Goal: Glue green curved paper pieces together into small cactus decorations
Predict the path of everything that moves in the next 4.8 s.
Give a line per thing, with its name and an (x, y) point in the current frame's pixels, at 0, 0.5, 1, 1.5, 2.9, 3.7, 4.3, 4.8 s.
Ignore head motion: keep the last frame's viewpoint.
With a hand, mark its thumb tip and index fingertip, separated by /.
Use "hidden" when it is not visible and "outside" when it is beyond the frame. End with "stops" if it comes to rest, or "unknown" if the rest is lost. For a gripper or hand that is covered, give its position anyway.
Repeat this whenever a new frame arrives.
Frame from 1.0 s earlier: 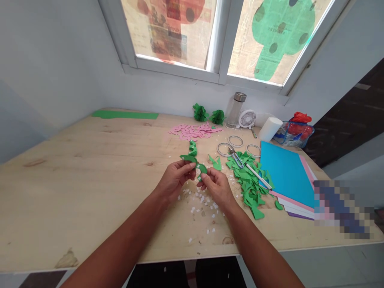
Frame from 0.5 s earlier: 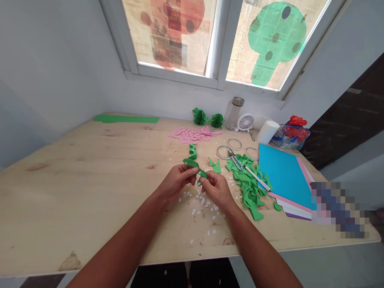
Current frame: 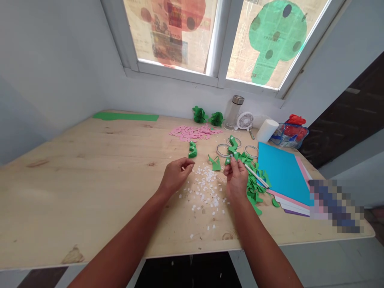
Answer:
green curved paper piece: (232, 149) (221, 153) (219, 154) (213, 157) (161, 199) (164, 197) (165, 191) (163, 191)
stack of green curved paper pieces: (193, 150) (193, 150) (194, 150) (183, 170) (153, 195) stops
left hand: (193, 166)/(194, 167) (186, 163)/(187, 159) (191, 157)/(192, 155) (180, 182)/(180, 180) (166, 211)/(167, 204) (165, 211)/(167, 204) (165, 211)/(168, 206) (152, 207)/(157, 199)
right hand: (231, 158)/(232, 163) (222, 161)/(222, 169) (221, 162)/(221, 171) (215, 165)/(216, 172) (159, 200)/(166, 208) (169, 200)/(169, 211) (168, 197)/(170, 195) (166, 198)/(170, 196)

